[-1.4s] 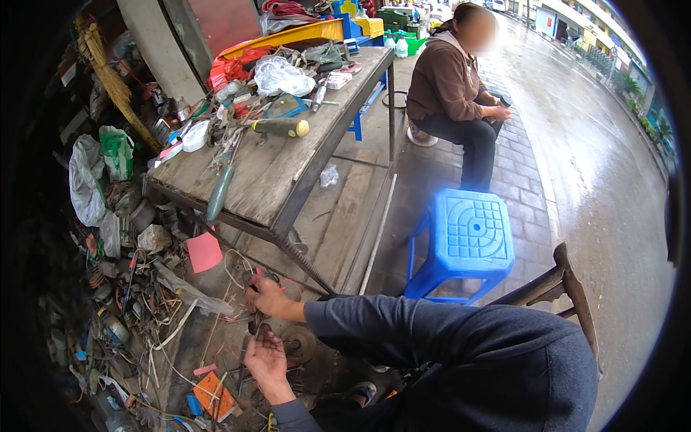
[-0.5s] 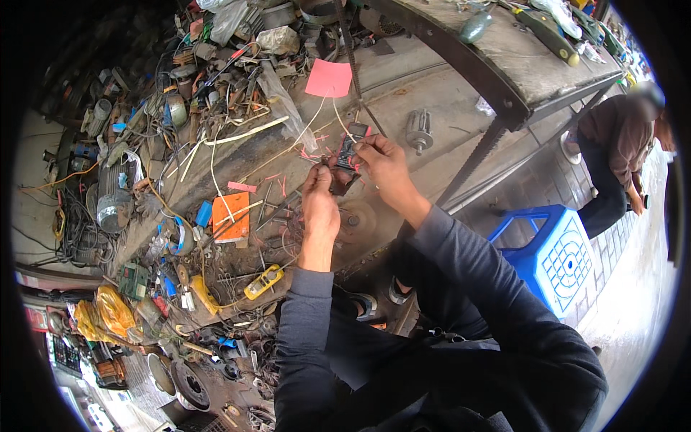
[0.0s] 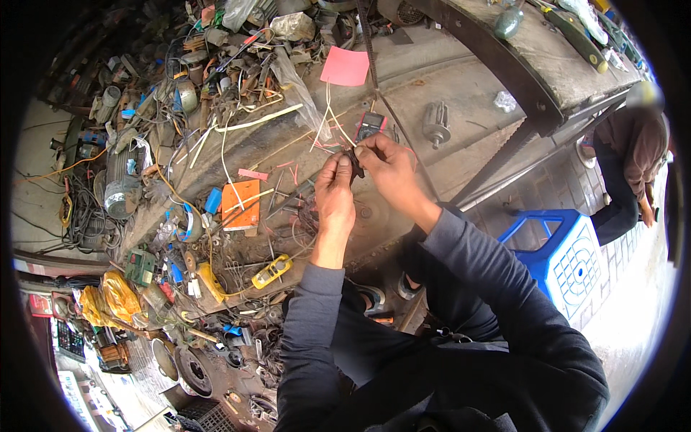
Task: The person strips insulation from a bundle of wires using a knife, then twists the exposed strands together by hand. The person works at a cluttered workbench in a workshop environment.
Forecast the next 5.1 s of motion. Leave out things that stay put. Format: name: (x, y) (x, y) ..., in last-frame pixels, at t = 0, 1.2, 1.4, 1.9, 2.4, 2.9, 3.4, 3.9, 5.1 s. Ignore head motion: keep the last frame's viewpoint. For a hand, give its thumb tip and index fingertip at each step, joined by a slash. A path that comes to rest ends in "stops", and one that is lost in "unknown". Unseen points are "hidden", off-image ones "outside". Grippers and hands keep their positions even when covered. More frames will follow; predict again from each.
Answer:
white insulated wires: (336, 123) (347, 119) (341, 115) (347, 110) (357, 111) (357, 116) (356, 121) (349, 121) (310, 155)
dark curved motor coil: (354, 164) (354, 162) (354, 164) (357, 165) (358, 166) (353, 171) (350, 175) (352, 174) (337, 184)
left hand: (344, 158)/(351, 150) (353, 164)/(354, 155) (353, 167)/(354, 153) (355, 167)/(356, 154) (358, 169)/(356, 151) (364, 174)/(359, 156) (360, 177)/(357, 161) (356, 172)/(360, 171) (319, 160)/(334, 164)
right hand: (361, 150)/(360, 152) (361, 156)/(358, 158) (362, 155)/(359, 158) (362, 158)/(361, 156) (360, 160)/(362, 158) (359, 163)/(364, 161) (355, 169)/(362, 168) (354, 169)/(362, 168) (359, 187)/(364, 176)

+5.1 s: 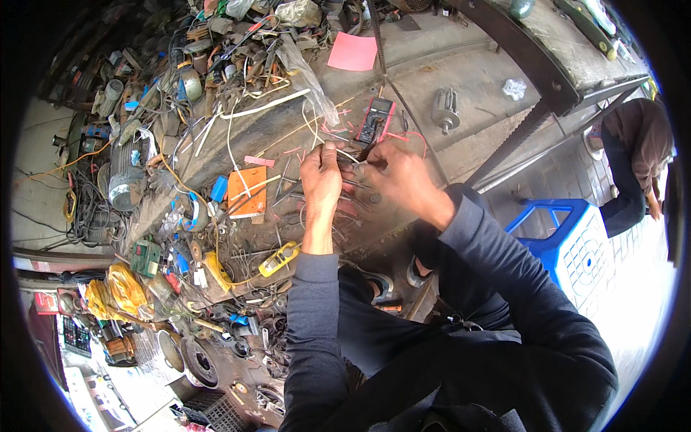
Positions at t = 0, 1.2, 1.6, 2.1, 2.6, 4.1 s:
dark curved motor coil: (348, 167) (346, 167) (339, 181) (338, 152) (331, 149) (324, 154)
left hand: (329, 143)/(344, 147) (334, 158)/(331, 162) (330, 163)/(323, 171) (342, 162)/(340, 162) (336, 158)/(334, 161) (331, 163)/(330, 169)
right hand: (370, 170)/(375, 158) (354, 177)/(354, 166) (345, 191)/(343, 185) (348, 175)/(349, 171) (344, 175)/(343, 169) (345, 186)/(351, 180)

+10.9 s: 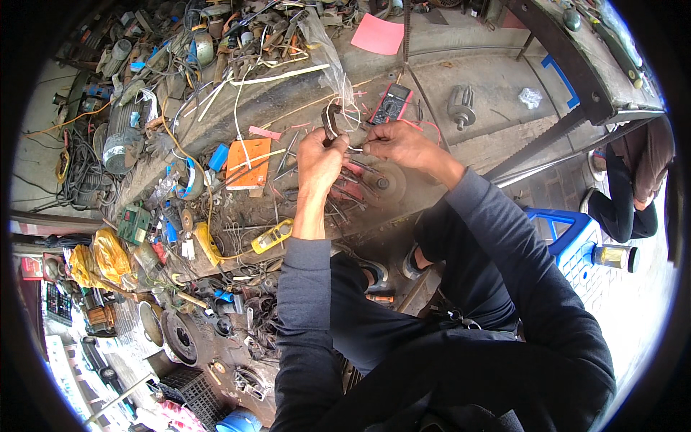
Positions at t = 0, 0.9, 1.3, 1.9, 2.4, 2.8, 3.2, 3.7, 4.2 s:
white insulated wires: (330, 112) (339, 111) (340, 114) (351, 125) (361, 123) (368, 127) (399, 105) (449, 93) (441, 90)
dark curved motor coil: (330, 119) (334, 124) (330, 120) (330, 124) (335, 120) (342, 121) (354, 144) (338, 149) (347, 139)
left hand: (345, 137)/(346, 136) (349, 138)/(341, 140) (348, 132)/(342, 132) (349, 130)/(349, 132) (352, 131)/(354, 131) (362, 132)/(363, 133) (367, 158)/(364, 160) (335, 166)/(334, 164) (348, 147)/(345, 142)
right hand: (367, 150)/(370, 151) (368, 150)/(368, 146) (369, 140)/(373, 136) (365, 115)/(362, 114) (368, 115)/(362, 115) (368, 113)/(366, 115) (404, 88)/(401, 89) (476, 70)/(471, 73) (479, 67)/(472, 66)

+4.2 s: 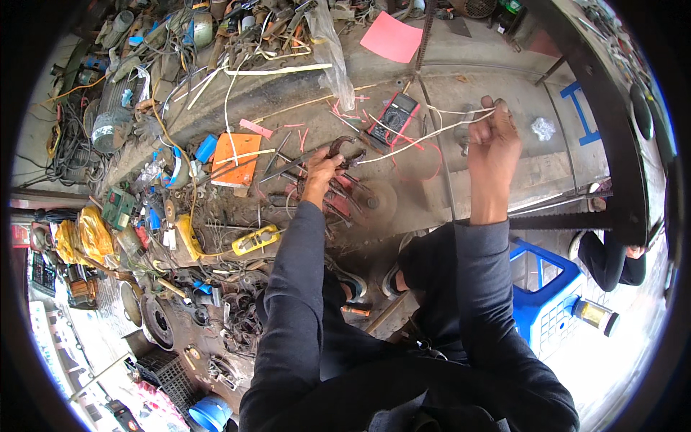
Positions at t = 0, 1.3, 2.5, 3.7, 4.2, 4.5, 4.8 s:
white insulated wires: (453, 122) (417, 199) (402, 329) (584, 204) hidden (331, 278) (286, 281)
left hand: (341, 156)/(339, 150) (408, 209)/(418, 202) (370, 333)/(383, 339) (345, 298)/(351, 302) (347, 289)/(359, 272) (279, 280)/(301, 270) (282, 251)/(290, 260)
right hand: (503, 105)/(495, 101) (465, 119)/(446, 125) (543, 117)/(525, 135) unknown

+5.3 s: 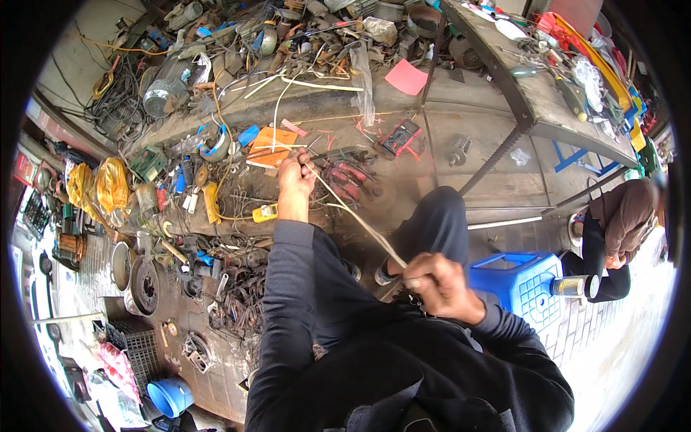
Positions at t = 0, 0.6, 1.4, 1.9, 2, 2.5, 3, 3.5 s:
white insulated wires: (354, 216) (514, 188) (564, 42) (559, 68) (560, 73) (560, 74) hidden hidden
left hand: (295, 150)/(300, 150) (274, 166)/(274, 165) (283, 153)/(289, 152) (286, 151)/(290, 150) (287, 150)/(291, 149) (288, 148)/(292, 149) (291, 150)/(293, 152) (315, 154)/(315, 153)
right hand: (413, 277)/(414, 275) (631, 181)/(618, 192) (600, 53)/(597, 52) (594, 100)/(595, 102) (594, 110)/(595, 113) (589, 129)/(590, 131) (592, 134)/(598, 128) (474, 168)/(469, 155)

